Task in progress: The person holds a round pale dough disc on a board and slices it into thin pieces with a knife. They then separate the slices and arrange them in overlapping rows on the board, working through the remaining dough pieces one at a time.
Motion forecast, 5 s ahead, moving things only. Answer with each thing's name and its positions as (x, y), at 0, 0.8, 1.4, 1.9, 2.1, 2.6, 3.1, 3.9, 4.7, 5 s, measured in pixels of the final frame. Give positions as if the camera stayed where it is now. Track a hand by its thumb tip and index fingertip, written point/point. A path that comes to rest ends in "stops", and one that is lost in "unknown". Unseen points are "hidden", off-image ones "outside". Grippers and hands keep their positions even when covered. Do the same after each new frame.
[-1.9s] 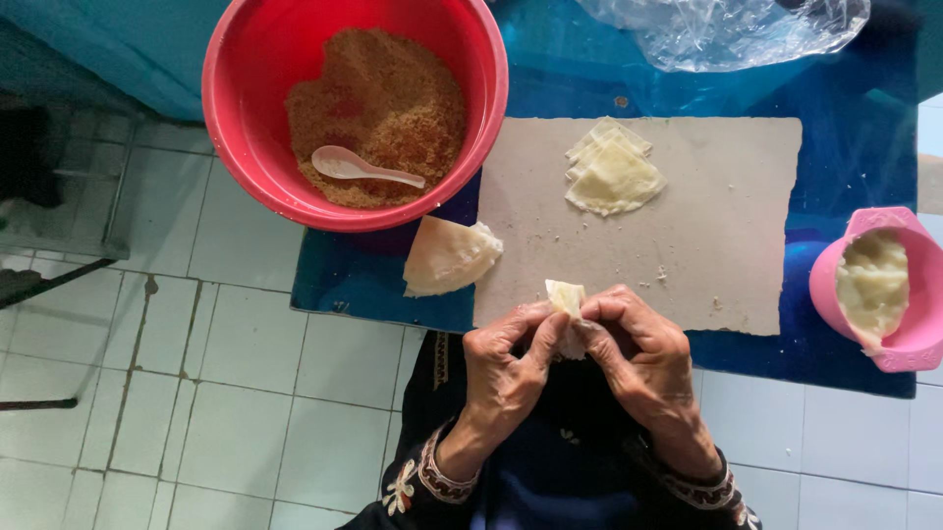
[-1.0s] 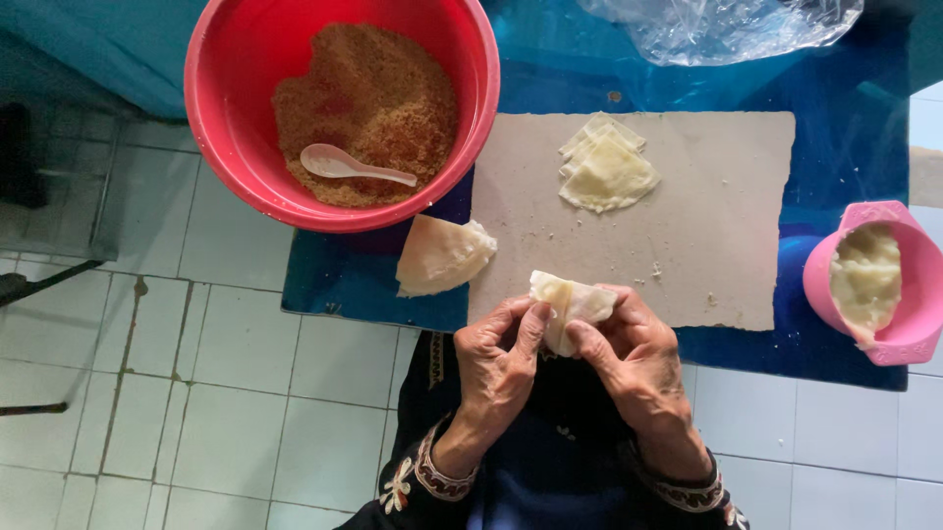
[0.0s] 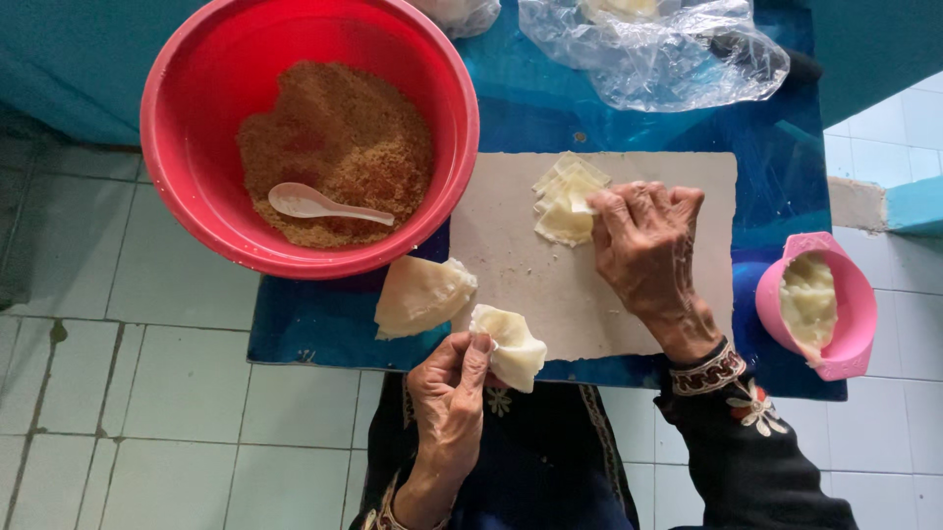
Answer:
small bunch of pale dough slices: (508, 346) (512, 345) (511, 319) (509, 328) (507, 330) (511, 336) (509, 336) (522, 330) (550, 341) (546, 342)
thin pale dough slice: hidden hidden hidden (567, 322) (564, 326) (578, 218) (580, 223) (588, 222) stops
left hand: (486, 337)/(502, 339) (488, 340)/(503, 336) (513, 343)/(515, 325) (503, 340)/(506, 323) (498, 344)/(501, 325) (502, 351)/(507, 331) (502, 349)/(504, 331) (522, 346)/(517, 323) (547, 357)/(543, 347) (552, 358)/(545, 350)
right hand: (598, 205)/(597, 200) (572, 248)/(580, 224) (521, 345)/(534, 325) (609, 307)/(571, 301) (593, 313)/(570, 299) (592, 227)/(594, 217) (595, 247)/(589, 235) (539, 349)/(543, 330) (562, 356)/(557, 349) (569, 364)/(562, 345)

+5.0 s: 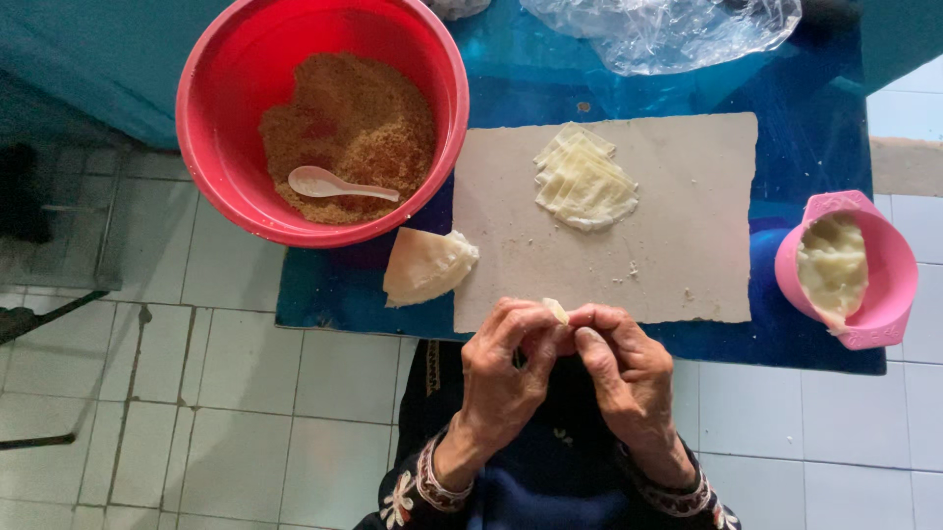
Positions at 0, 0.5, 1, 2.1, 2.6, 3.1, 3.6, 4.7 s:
small bunch of pale dough slices: (556, 314) (572, 329) (554, 326) (489, 328) (488, 331) (487, 331) (490, 324) (584, 332)
thin pale dough slice: hidden hidden (595, 321) (609, 209) (598, 217) (594, 218) (596, 207) (596, 207)
left hand: (560, 329)/(552, 321) (564, 334)/(555, 330) (519, 327)/(530, 323) (442, 324)/(455, 316) (443, 327)/(455, 317) (445, 327)/(458, 320) (453, 323)/(463, 317) (548, 343)/(528, 307)
right hand: (579, 336)/(574, 318) (592, 340)/(585, 330) (593, 333)/(584, 312) (619, 224)/(608, 207) (608, 225)/(613, 196) (602, 191)/(604, 184) (575, 249)/(570, 218) (614, 325)/(594, 308)

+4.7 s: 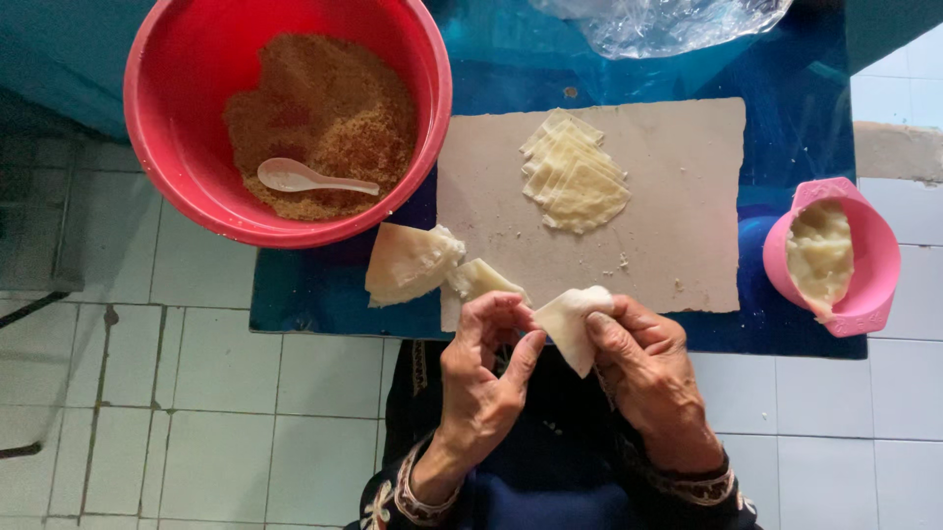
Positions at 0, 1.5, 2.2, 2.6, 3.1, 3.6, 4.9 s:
small bunch of pale dough slices: (572, 324) (589, 201) (594, 209) (594, 209) (594, 209) (594, 209) hidden
thin pale dough slice: (486, 281) (495, 290) (527, 306) (553, 315) (561, 334) (582, 302) (592, 209)
left hand: (536, 336)/(514, 300) (492, 315)/(465, 282) (491, 333)/(458, 283) (529, 327)/(526, 311) (542, 353)/(521, 319) (575, 334)/(551, 276) (591, 291)/(556, 222)
right hand: (602, 316)/(581, 299) (574, 236)/(580, 207) (540, 313)/(543, 300) (561, 349)/(576, 329) (585, 330)/(558, 314) (605, 297)/(599, 283) (590, 212)/(597, 192)

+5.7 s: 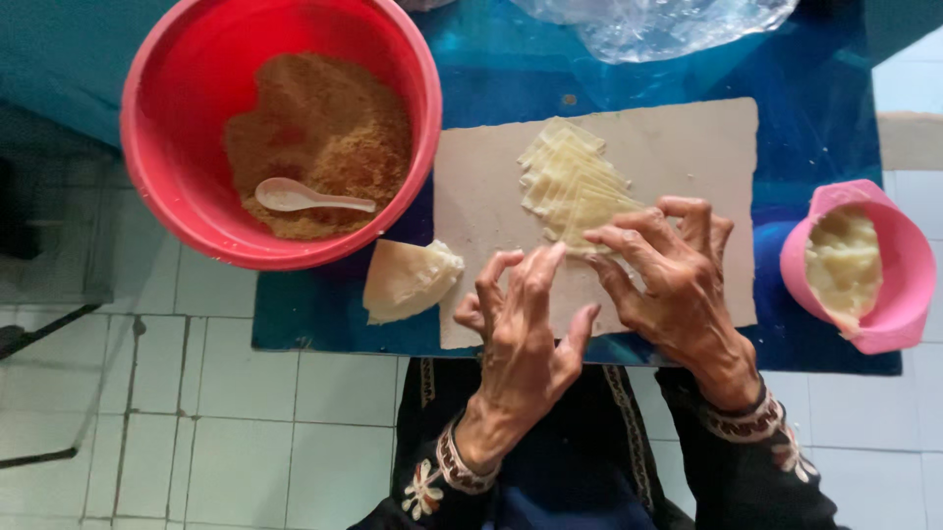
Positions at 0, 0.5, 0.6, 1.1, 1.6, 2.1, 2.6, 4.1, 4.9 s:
small bunch of pale dough slices: hidden (398, 271) (396, 274) (399, 273) (415, 265) (516, 258) (528, 294) (552, 304) (504, 317)
thin pale dough slice: hidden hidden hidden hidden hidden hidden hidden (578, 303) (655, 190)
left hand: (583, 314)/(553, 248) (419, 296)/(356, 258) (421, 297)/(362, 262) (419, 306)/(366, 267) (418, 306)/(352, 263) (444, 325)/(414, 292) (521, 319)/(519, 295) (537, 334)/(533, 313) (483, 331)/(492, 305)
right hand: (591, 264)/(589, 242) (438, 282)/(421, 265) (428, 289)/(412, 272) (426, 301)/(408, 281) (439, 249)/(433, 238) (541, 257)/(522, 256) (541, 312)/(540, 298) (561, 334)/(556, 300) (648, 215)/(656, 202)

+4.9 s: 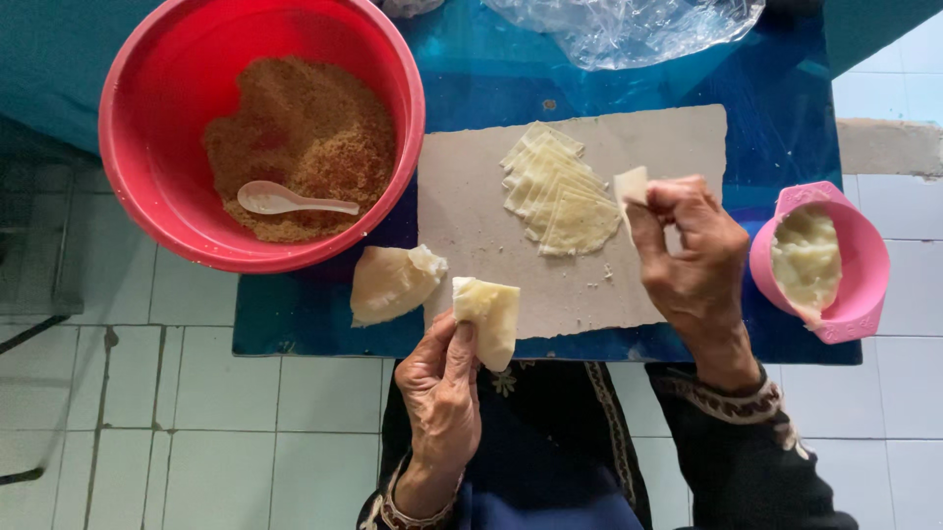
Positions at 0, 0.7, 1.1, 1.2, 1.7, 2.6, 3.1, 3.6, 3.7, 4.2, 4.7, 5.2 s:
small bunch of pale dough slices: (488, 318) (488, 320) (514, 314) (523, 311) (543, 311) (546, 343) (541, 348) (494, 329) stops
thin pale dough slice: (632, 193) (581, 235) (584, 240) (584, 240) (584, 240) (584, 240) (584, 240) (584, 240) hidden hidden hidden hidden
thin pale dough slice: hidden hidden hidden hidden hidden hidden (567, 352) (605, 207) (584, 231) (590, 252) stops
left hand: (468, 331)/(477, 306) (472, 332)/(480, 307) (498, 332)/(508, 307) (511, 333)/(521, 309) (537, 346)/(536, 323) (539, 345)/(534, 334) (524, 344)/(522, 333) (471, 327)/(475, 311) stops
right hand: (626, 216)/(633, 205) (589, 264)/(580, 250) (559, 319)/(565, 290) (538, 339)/(546, 311) (551, 343)/(557, 327) (571, 351)/(563, 339) (582, 346)/(566, 332) (625, 224)/(627, 214) (606, 238)/(603, 228) (603, 264)/(600, 252) (581, 276)/(587, 261) (584, 261)/(588, 246)

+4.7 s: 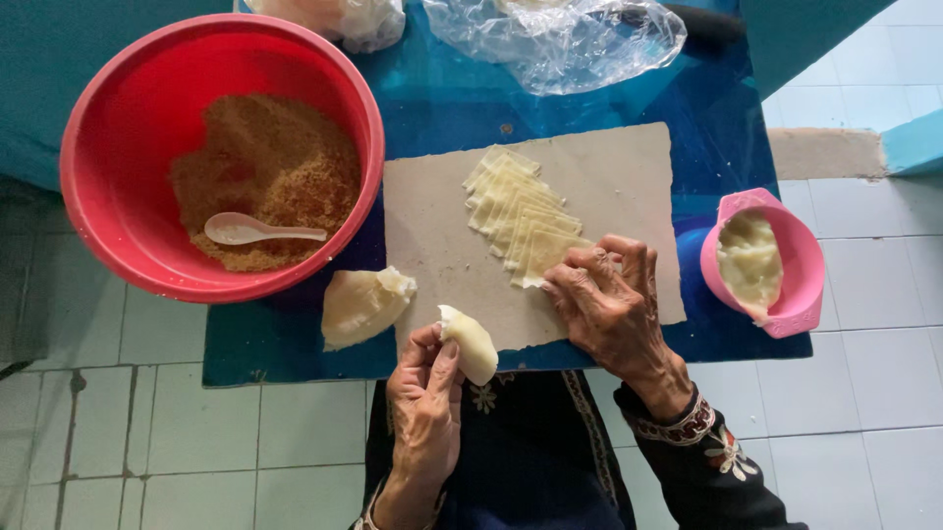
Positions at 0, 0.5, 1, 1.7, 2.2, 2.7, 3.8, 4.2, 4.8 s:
small bunch of pale dough slices: (470, 344) (468, 344) (471, 346) (500, 335) (517, 370) (521, 370) (473, 368) (488, 365) (513, 362)
thin pale dough slice: hidden hidden hidden hidden hidden (544, 360) (563, 271) stops
left hand: (449, 346)/(452, 328) (449, 346)/(451, 330) (450, 348)/(452, 333) (515, 375)/(502, 348) (512, 373)/(493, 342) (504, 374)/(487, 350) (462, 369)/(445, 350) (484, 375)/(465, 356) (519, 387)/(499, 359)
right hand: (547, 290)/(551, 275) (549, 276)/(552, 261) (545, 249)/(547, 239) (517, 363)/(517, 343) (523, 387)/(527, 361) (543, 382)/(536, 362) (570, 292)/(564, 281) (542, 350)/(545, 326) (532, 384)/(520, 372)

